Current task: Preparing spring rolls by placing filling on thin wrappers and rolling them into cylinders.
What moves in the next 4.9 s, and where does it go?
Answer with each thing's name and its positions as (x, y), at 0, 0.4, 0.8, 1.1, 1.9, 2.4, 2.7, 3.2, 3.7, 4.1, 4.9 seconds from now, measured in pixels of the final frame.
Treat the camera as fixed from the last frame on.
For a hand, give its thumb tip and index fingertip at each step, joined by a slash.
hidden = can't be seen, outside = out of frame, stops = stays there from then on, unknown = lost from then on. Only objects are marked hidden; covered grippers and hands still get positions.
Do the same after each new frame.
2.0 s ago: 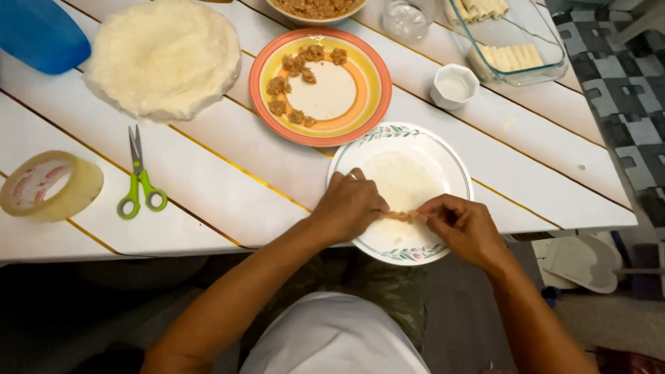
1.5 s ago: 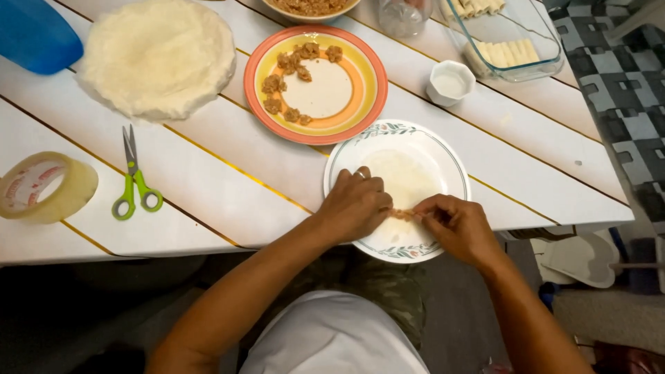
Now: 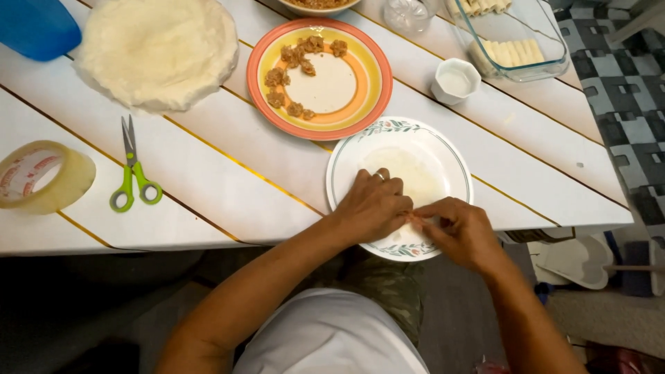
strip of brown meat filling: (412, 217) (412, 217) (403, 213) (397, 211) (395, 211) (391, 209) (391, 209) (393, 210) (400, 213) stops
left hand: (407, 218)/(403, 212) (406, 218)/(403, 213) (397, 221)/(406, 202) (382, 214)/(385, 203) (387, 214)/(388, 204) (370, 202)/(379, 193) (379, 206)/(380, 204) (383, 211)/(382, 204) (388, 215)/(391, 203) (393, 211)/(393, 207) (396, 214)/(396, 206)
right hand: (421, 226)/(416, 216) (422, 219)/(416, 209) (424, 217)/(416, 211) (414, 218)/(413, 211) (404, 219)/(399, 209) (403, 218)/(398, 208) (402, 217)/(399, 208) (400, 218)/(398, 209) (424, 226)/(423, 206) (419, 219)/(415, 210) (404, 221)/(404, 213)

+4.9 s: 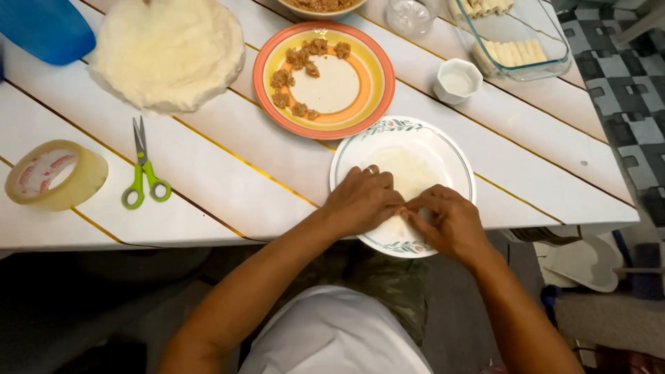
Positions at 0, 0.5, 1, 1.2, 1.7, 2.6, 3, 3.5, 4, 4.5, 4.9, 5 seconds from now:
left hand: (399, 210)/(399, 202) (376, 208)/(382, 193) (384, 211)/(386, 196) (392, 210)/(393, 199) (395, 209)/(395, 204) (380, 206)/(384, 201) (373, 200)/(379, 193) (381, 206)/(382, 198) (376, 206)/(386, 188) (372, 204)/(379, 195) stops
right hand: (407, 217)/(407, 210) (404, 216)/(406, 205) (419, 216)/(421, 194) (423, 217)/(424, 201) (410, 212)/(407, 206) (419, 215)/(415, 207) (409, 211)/(408, 200) (401, 212)/(402, 201) (420, 214)/(418, 196) (424, 218)/(416, 189) (415, 214)/(413, 193) (415, 216)/(412, 195)

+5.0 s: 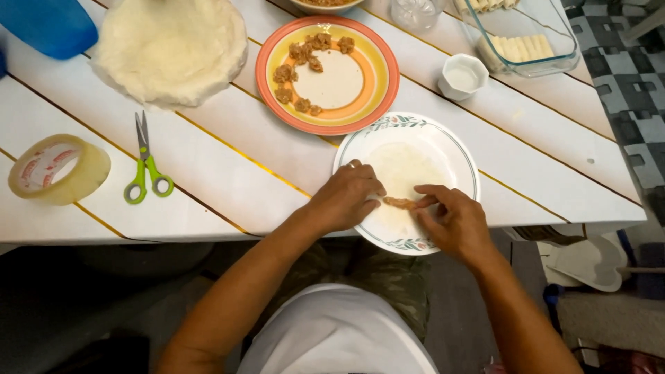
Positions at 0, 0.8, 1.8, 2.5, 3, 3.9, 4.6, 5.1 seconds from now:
left hand: (376, 203)/(382, 194) (360, 180)/(371, 169) (367, 187)/(374, 178) (366, 191)/(373, 181) (388, 203)/(388, 192) (379, 207)/(387, 188) (369, 202)/(374, 189) (365, 207)/(370, 192)
right hand: (419, 214)/(416, 192) (450, 203)/(443, 189) (433, 201)/(430, 198) (427, 208)/(423, 205) (409, 211)/(407, 202) (429, 211)/(425, 193) (428, 208)/(427, 195) (403, 225)/(398, 209)

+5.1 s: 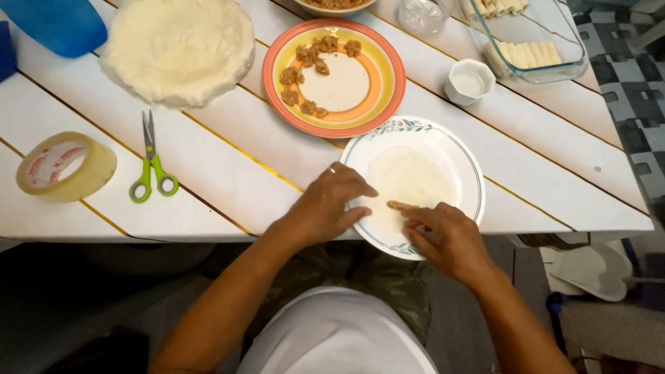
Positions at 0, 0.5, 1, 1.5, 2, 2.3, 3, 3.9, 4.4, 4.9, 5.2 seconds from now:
left hand: (369, 212)/(374, 196) (387, 217)/(391, 208) (392, 206)/(394, 203) (391, 198)/(393, 196) (392, 192)/(391, 190) (389, 184)/(395, 171) (404, 199)/(401, 200) (401, 203)/(398, 201) (403, 208)/(406, 197) (409, 207)/(409, 203) (407, 208)/(409, 203)
right hand: (406, 230)/(402, 213) (422, 219)/(419, 201) (428, 236)/(436, 207) (434, 225)/(433, 216) (418, 213)/(411, 203) (418, 208)/(412, 200) (418, 206)/(411, 200) (418, 210)/(414, 200) (451, 224)/(452, 197) (463, 193)/(465, 177) (436, 180)/(441, 160)

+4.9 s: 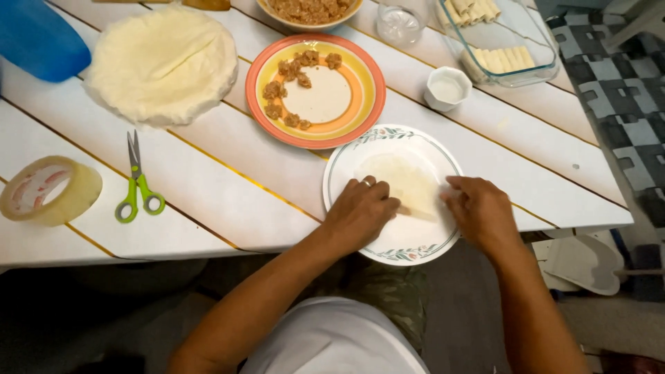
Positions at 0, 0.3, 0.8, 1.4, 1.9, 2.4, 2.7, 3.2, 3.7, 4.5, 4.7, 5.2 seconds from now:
thin spring roll wrapper: (402, 189) (395, 185) (396, 185) (399, 186) (395, 185) (389, 186) (389, 184) stops
left hand: (394, 212)/(394, 209) (392, 214)/(394, 209) (390, 213)/(391, 209) (389, 210)/(390, 209) (388, 210)/(389, 211) (390, 211)/(390, 210) (390, 211)/(390, 210) (385, 209)/(387, 208) (385, 208)/(393, 198) (385, 207)/(391, 207) (385, 208)/(391, 206) (379, 212)/(392, 209)
right hand: (447, 197)/(448, 181) (420, 185)/(424, 166) (419, 205)/(430, 167) (418, 211)/(423, 178) (417, 214)/(422, 182) (409, 211)/(424, 175) (408, 210)/(417, 184) (415, 223)/(412, 186) (414, 218)/(405, 190) (412, 189)/(403, 180) (409, 188)/(400, 179) (399, 212)/(394, 199)

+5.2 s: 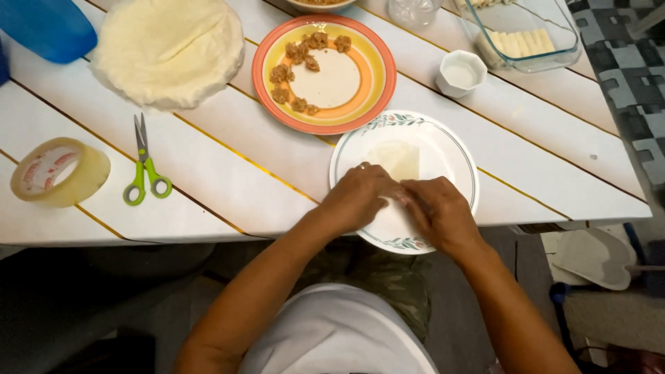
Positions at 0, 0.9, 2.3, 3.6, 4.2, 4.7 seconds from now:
left hand: (386, 200)/(399, 197) (369, 185)/(370, 189) (394, 204)/(399, 201) (385, 213)/(402, 190) (386, 211)/(396, 192) (391, 217)/(401, 189)
right hand: (406, 200)/(402, 187) (399, 200)/(389, 190) (409, 177)/(403, 162) (403, 184)/(414, 151) (401, 176)/(414, 153) (403, 184)/(411, 156)

